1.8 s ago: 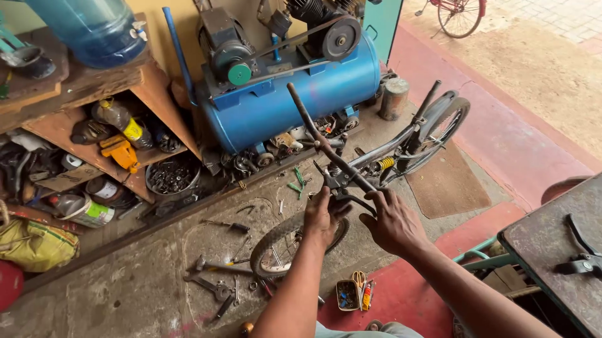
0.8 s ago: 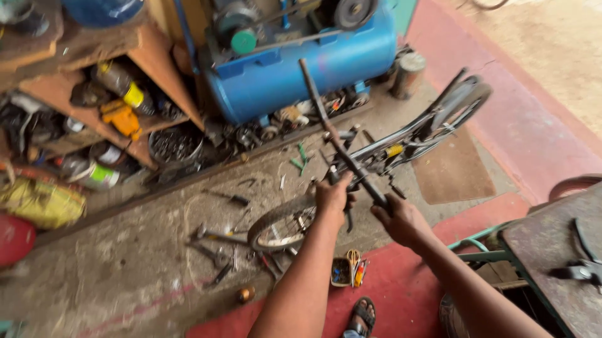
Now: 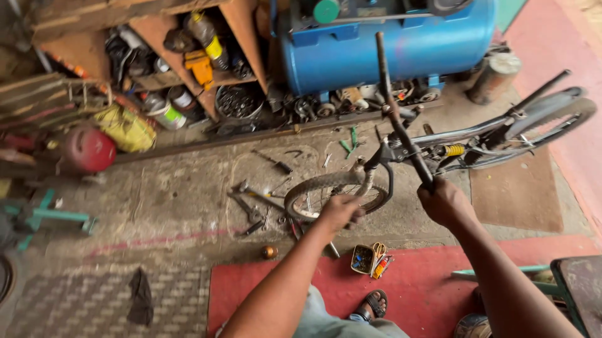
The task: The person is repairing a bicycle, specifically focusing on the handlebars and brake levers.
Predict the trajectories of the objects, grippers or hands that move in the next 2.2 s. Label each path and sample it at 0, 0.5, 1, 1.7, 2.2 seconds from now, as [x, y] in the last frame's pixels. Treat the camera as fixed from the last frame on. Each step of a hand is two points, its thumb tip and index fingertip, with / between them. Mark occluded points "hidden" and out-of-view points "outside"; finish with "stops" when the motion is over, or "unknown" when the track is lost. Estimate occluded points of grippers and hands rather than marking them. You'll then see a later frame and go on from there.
black bicycle: [433, 150] [436, 146] [439, 155] [427, 146] [415, 150]
black brake lever with shifter: [384, 160] [384, 160] [384, 160] [378, 167] [374, 172]
left hand: [358, 196]/[360, 203] [262, 183]/[269, 186] [341, 160]/[340, 161] [384, 159]/[408, 129] [388, 165]/[412, 139]
right hand: [422, 190]/[429, 192] [423, 178]/[432, 178] [427, 180]/[439, 170] [405, 173]/[419, 172] [405, 180]/[421, 183]

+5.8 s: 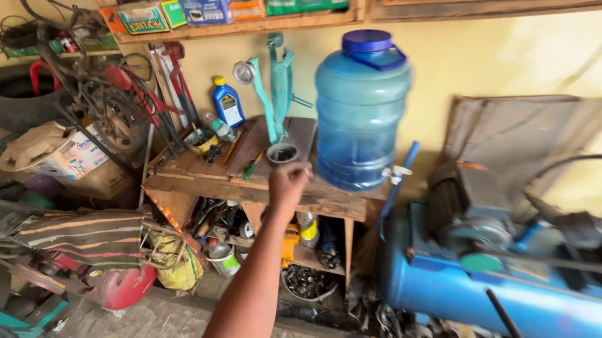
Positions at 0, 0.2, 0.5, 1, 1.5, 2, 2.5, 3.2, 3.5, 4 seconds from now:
black bicycle: [503, 315] [503, 315] outside outside outside outside outside outside outside outside
metal Allen key: [303, 173] [362, 245] outside outside outside outside outside outside outside outside
left hand: [308, 170]/[310, 165] [369, 248]/[368, 240] outside outside outside outside outside outside outside outside

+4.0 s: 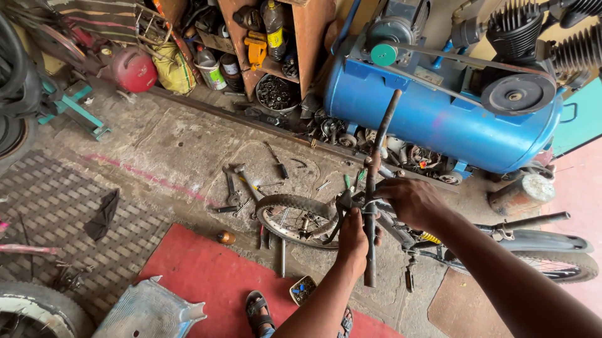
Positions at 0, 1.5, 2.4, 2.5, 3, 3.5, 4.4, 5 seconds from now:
black bicycle: [409, 233] [411, 229] [402, 226] [403, 226] [404, 232] [377, 226] [308, 189] [310, 194]
black brake lever with shifter: [345, 207] [346, 205] [339, 208] [342, 206] [338, 212] [299, 203] [230, 153] [233, 154]
metal Allen key: [378, 201] [398, 201] [385, 195] [390, 199] [379, 210] [339, 201] [268, 163] [233, 146]
left hand: [355, 209]/[372, 215] [356, 208]/[371, 218] [349, 210]/[366, 219] [353, 210]/[366, 221] [361, 222]/[351, 229] [321, 216]/[312, 209] [234, 161]/[226, 164] [231, 155]/[238, 158]
right hand: [382, 196]/[372, 197] [417, 201]/[420, 205] [399, 182]/[404, 187] [407, 192]/[413, 198] [397, 206]/[395, 205] [359, 196]/[357, 197] [268, 159]/[273, 168] [154, 149]/[168, 151]

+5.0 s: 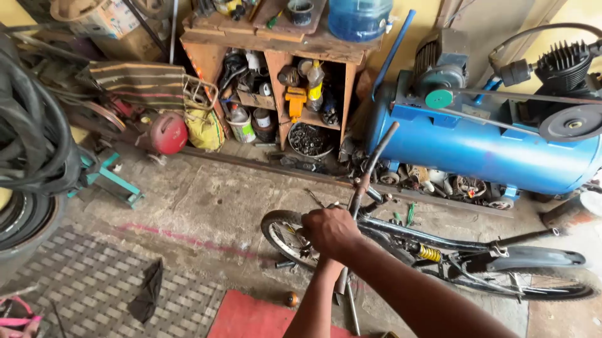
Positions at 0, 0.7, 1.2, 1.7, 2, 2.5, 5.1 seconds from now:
black bicycle: [404, 244] [414, 245] [420, 234] [422, 237] [423, 239] [417, 254] [370, 246]
black brake lever with shifter: [336, 216] [334, 215] [334, 174] [336, 186] [337, 193] [325, 237] [258, 274]
black brake lever with shifter: hidden hidden outside outside outside outside [369, 121]
metal Allen key: [371, 215] [330, 199] [487, 307] hidden hidden hidden hidden
left hand: [354, 221]/[355, 222] [358, 225]/[345, 226] [359, 194]/[343, 200] unknown
right hand: [302, 229]/[312, 229] [350, 225]/[344, 219] [496, 327]/[497, 333] outside outside outside [358, 128]/[353, 126]

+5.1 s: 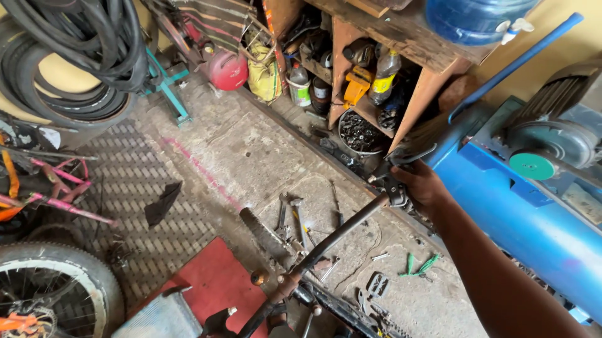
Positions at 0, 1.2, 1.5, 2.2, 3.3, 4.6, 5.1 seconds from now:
black bicycle: [329, 310] [353, 297] [357, 300] [357, 302] [357, 304] [340, 291] [339, 291]
black brake lever with shifter: [395, 177] [401, 164] [398, 165] [395, 169] [394, 173] [415, 173] [414, 174]
metal Allen key: hidden [427, 212] [422, 189] [431, 178] [429, 187] [388, 206] [427, 181]
right hand: [393, 168]/[393, 161] [417, 186]/[416, 189] [413, 187]/[412, 186] [451, 165]/[445, 161] [456, 188]/[452, 182] [406, 199]/[418, 190] [429, 181]/[422, 173]

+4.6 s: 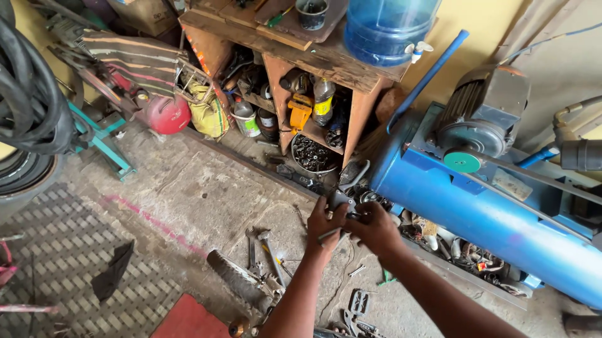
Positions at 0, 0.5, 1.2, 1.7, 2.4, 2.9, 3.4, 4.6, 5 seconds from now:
black bicycle: [306, 329] [304, 329] [310, 330] [313, 328] [315, 325] [319, 325] [318, 325] [318, 321] [318, 320]
metal Allen key: [334, 231] [363, 202] [366, 196] [358, 204] [358, 230] [363, 237] [368, 244] [372, 242] [369, 236]
left hand: [347, 206]/[342, 203] [348, 207]/[343, 203] [344, 208]/[337, 209] [339, 206]/[334, 204] [335, 210]/[334, 195] [348, 218]/[342, 210] [346, 214]/[340, 203] [343, 213]/[340, 205] [340, 211]/[340, 206]
right hand: [348, 222]/[359, 210] [364, 201]/[357, 194] [371, 187]/[371, 193] [352, 215]/[350, 217] [360, 210]/[352, 200] [352, 219]/[352, 199] [356, 212]/[354, 217] [355, 215]/[355, 217] [362, 208]/[357, 199]

